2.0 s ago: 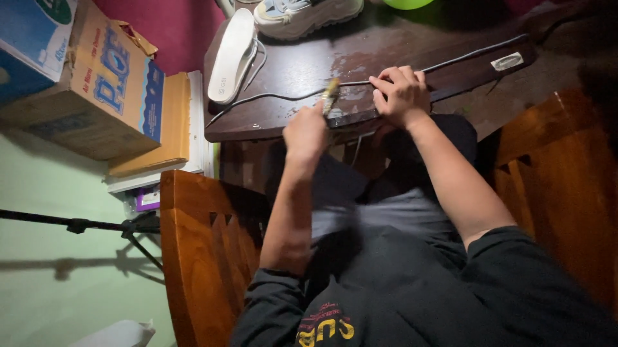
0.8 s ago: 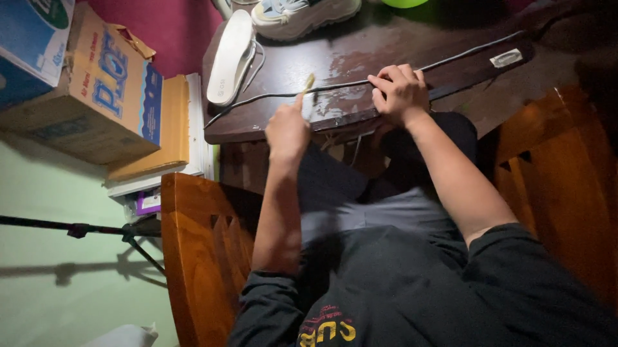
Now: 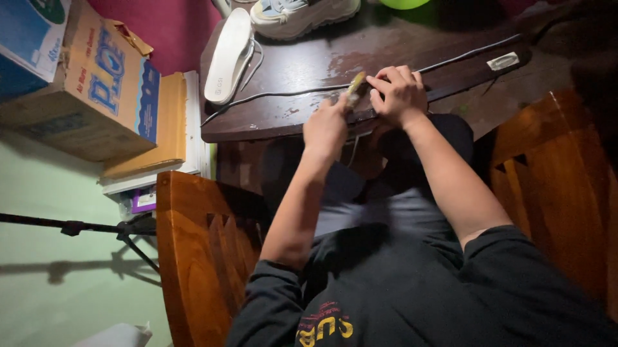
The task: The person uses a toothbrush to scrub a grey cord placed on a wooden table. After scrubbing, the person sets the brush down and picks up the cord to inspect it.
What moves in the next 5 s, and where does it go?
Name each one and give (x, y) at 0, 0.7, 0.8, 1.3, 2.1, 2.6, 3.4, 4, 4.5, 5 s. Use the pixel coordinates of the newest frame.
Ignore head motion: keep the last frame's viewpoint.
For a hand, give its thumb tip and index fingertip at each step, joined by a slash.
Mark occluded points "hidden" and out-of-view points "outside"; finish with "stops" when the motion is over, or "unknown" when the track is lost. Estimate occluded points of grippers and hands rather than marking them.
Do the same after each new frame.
toothbrush: (351, 91) (312, 98) (304, 90) (305, 88) (339, 93) (301, 93) (359, 87) (346, 92) (331, 86) (280, 89)
grey cord (shoelace): (365, 84) (359, 83) (357, 83) (356, 82) (360, 82) (344, 85) stops
left hand: (338, 115)/(345, 95) (301, 109)/(308, 104) (296, 114)/(302, 98) (302, 111)/(307, 92) (324, 117)/(333, 100) (297, 133)/(298, 103) (346, 116)/(351, 94) (330, 120)/(338, 99) (317, 123)/(327, 95) (274, 115)/(280, 95)

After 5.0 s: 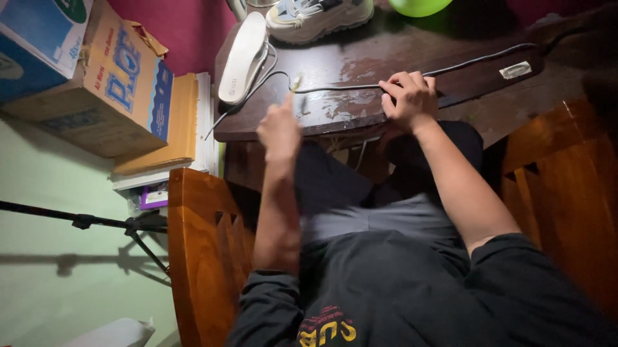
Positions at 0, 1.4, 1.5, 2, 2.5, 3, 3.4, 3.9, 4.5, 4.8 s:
toothbrush: (293, 91) (342, 93) (307, 92) (336, 93) (363, 94) (351, 93) (360, 91) (324, 102) (353, 101) (330, 94)
grey cord (shoelace): (351, 88) (358, 83) (354, 84) (354, 84) (351, 83) (346, 82) (347, 82) (342, 93) (338, 73) (321, 95)
left hand: (286, 115)/(293, 96) (330, 109)/(339, 101) (301, 98)/(302, 104) (328, 105)/(332, 107) (348, 115)/(358, 103) (337, 109)/(347, 97) (349, 106)/(358, 96) (314, 124)/(322, 109) (337, 132)/(344, 109) (318, 126)/(327, 105)

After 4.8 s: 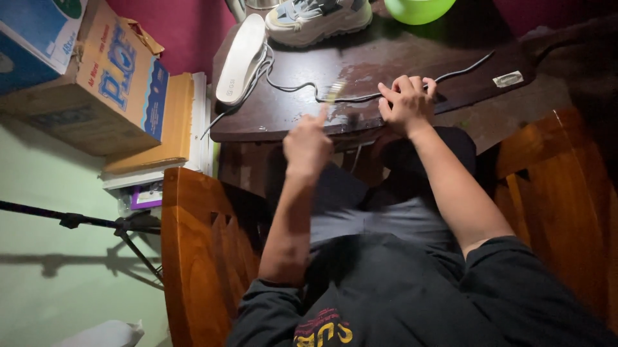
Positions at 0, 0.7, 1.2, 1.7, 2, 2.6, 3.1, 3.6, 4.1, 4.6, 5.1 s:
toothbrush: (329, 98) (370, 98) (349, 96) (310, 98) (312, 105) (345, 102) (362, 102) (364, 103) (351, 96) (306, 93) (302, 102)
grey cord (shoelace): (320, 99) (323, 86) (320, 91) (323, 96) (326, 93) (326, 95) (326, 93) (324, 92) stops
left hand: (317, 130)/(326, 109) (355, 124)/(364, 103) (334, 125)/(344, 103) (303, 120)/(307, 114) (303, 120)/(309, 114) (332, 123)/(340, 109) (347, 122)/(357, 112) (345, 124)/(357, 108) (335, 111)/(348, 102) (296, 116)/(303, 101) (293, 123)/(303, 107)

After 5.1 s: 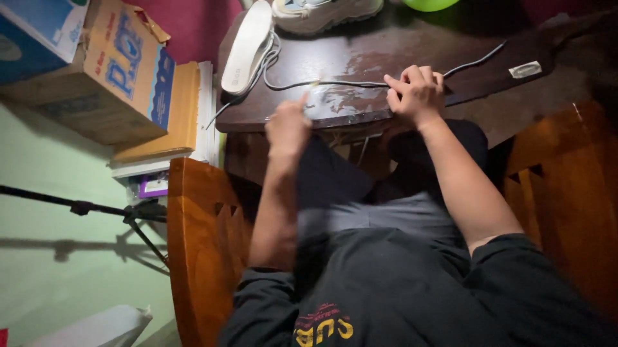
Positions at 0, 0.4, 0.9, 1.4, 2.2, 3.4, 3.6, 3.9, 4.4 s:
toothbrush: (310, 91) (301, 94) (349, 93) (368, 93) (321, 88) (328, 94) (297, 93) (363, 91) (373, 89)
grey cord (shoelace): (328, 82) (327, 81) (326, 82) (327, 82) (336, 81) (319, 81) (287, 88) stops
left hand: (300, 111)/(310, 95) (290, 107)/(297, 101) (331, 114)/(346, 103) (349, 117)/(361, 97) (309, 110)/(312, 95) (312, 107)/(320, 95) (284, 109)/(294, 95) (333, 114)/(352, 93) (350, 114)/(366, 92)

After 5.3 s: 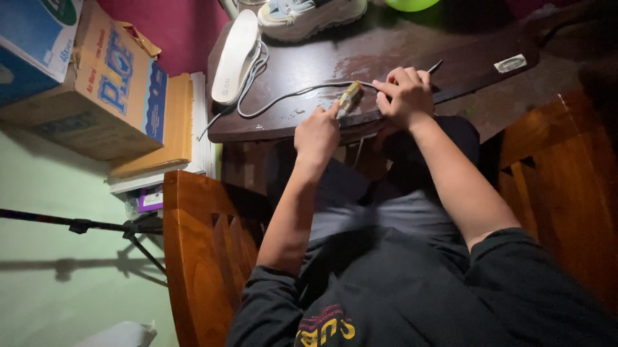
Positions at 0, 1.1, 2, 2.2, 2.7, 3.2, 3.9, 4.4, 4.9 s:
toothbrush: (347, 97) (329, 85) (354, 94) (307, 97) (330, 102) (329, 104) (296, 94) (299, 91) (317, 89)
left hand: (332, 123)/(337, 102) (319, 103)/(323, 101) (336, 118)/(345, 100) (298, 111)/(300, 114) (311, 126)/(322, 106) (313, 128)/(323, 111) (286, 126)/(294, 104) (289, 117)/(296, 100) (305, 113)/(314, 97)

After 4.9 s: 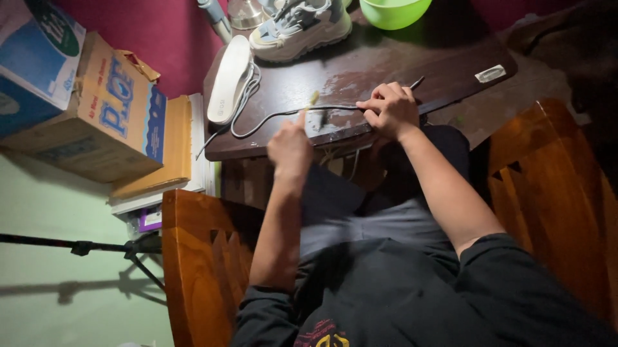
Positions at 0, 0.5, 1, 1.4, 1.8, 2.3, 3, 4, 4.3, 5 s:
toothbrush: (308, 106) (298, 109) (303, 124) (311, 112) (302, 114) (302, 121) (326, 102) (301, 112) (354, 109) (341, 114)
grey cord (shoelace): (267, 118) (269, 117) (263, 106) (261, 102) stops
left hand: (298, 130)/(306, 113) (289, 130)/(298, 116) (288, 141)/(301, 128) (299, 142)/(309, 122) (293, 139)/(299, 124) (292, 134)/(298, 126) (311, 129)/(322, 109) (292, 137)/(299, 121) (338, 140)/(346, 115) (326, 144)/(333, 121)
right hand: (368, 111)/(362, 107) (368, 111)/(362, 106) (369, 110)/(363, 99) (371, 110)/(366, 104) (372, 108)/(365, 97) (373, 107)/(367, 97) (373, 106)/(366, 97) (374, 108)/(369, 92) (373, 107)/(369, 86) (365, 107)/(366, 102)

